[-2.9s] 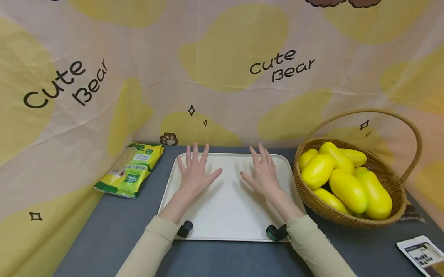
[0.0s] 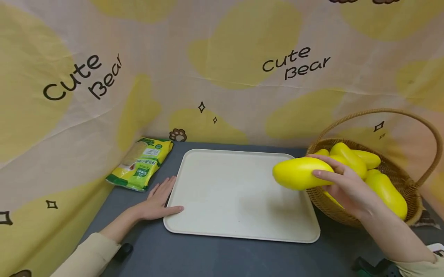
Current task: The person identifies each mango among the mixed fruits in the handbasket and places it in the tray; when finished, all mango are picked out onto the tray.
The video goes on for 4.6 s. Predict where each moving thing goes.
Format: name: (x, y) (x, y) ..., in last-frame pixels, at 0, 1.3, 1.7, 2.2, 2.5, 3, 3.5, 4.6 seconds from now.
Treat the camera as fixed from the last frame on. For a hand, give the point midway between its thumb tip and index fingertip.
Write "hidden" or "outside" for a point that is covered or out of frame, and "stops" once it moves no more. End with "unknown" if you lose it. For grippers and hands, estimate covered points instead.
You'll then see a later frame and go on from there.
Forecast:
yellow mango: (302, 173) (213, 166) (204, 165) (196, 166) stops
right hand: (309, 165) (218, 154) (205, 154) (201, 155) (202, 155) (202, 156) (202, 156) (228, 163)

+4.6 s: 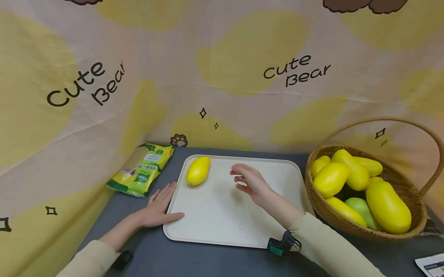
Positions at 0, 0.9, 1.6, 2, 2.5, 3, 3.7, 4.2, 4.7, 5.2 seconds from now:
yellow mango: (388, 206) (388, 206) (387, 205) (385, 204) (386, 203) (368, 195) (316, 185) (276, 187) (246, 181) (234, 175)
right hand: (229, 168) (336, 187) (376, 190) (375, 191) (375, 190) (360, 182) (306, 173) (268, 177) (241, 170) (230, 165)

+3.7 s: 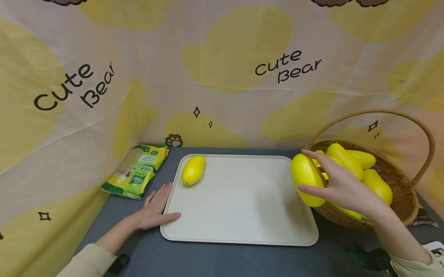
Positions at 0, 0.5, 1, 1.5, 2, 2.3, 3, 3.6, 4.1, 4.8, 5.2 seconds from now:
yellow mango: (308, 180) (270, 184) (241, 179) (229, 173) (224, 172) stops
right hand: (299, 169) (261, 174) (236, 168) (225, 163) (221, 161) (221, 161) (219, 162) (219, 162) (219, 162) (224, 163) (237, 166)

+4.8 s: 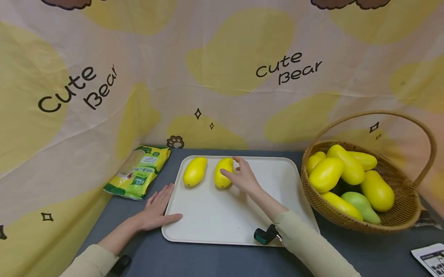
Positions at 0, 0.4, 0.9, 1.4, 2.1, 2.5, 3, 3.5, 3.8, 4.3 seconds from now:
yellow mango: (347, 164) (347, 164) (347, 164) (347, 164) (347, 164) (347, 164) (347, 164) (354, 162) (361, 159) (353, 161)
right hand: (225, 164) (238, 167) (272, 180) (329, 167) (346, 156) (345, 160) (344, 161) (353, 160) (363, 156) (355, 156)

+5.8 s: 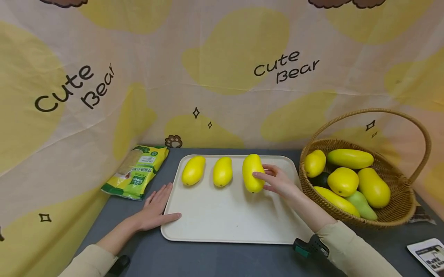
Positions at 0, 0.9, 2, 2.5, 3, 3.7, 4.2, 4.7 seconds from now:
yellow mango: (343, 182) (343, 182) (343, 182) (343, 182) (343, 182) (342, 182) (351, 180) (362, 182)
right hand: (256, 169) (252, 165) (250, 167) (254, 163) (273, 172) (327, 179) (339, 180) (355, 179)

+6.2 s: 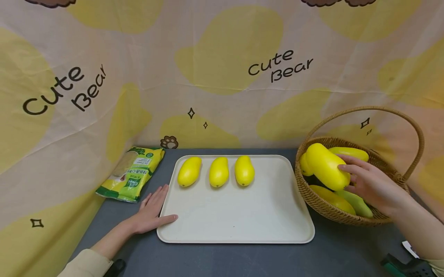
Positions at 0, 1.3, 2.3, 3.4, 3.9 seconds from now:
yellow mango: (327, 166) (268, 171) stops
right hand: (335, 162) (273, 168) (272, 168) (275, 171) (276, 174)

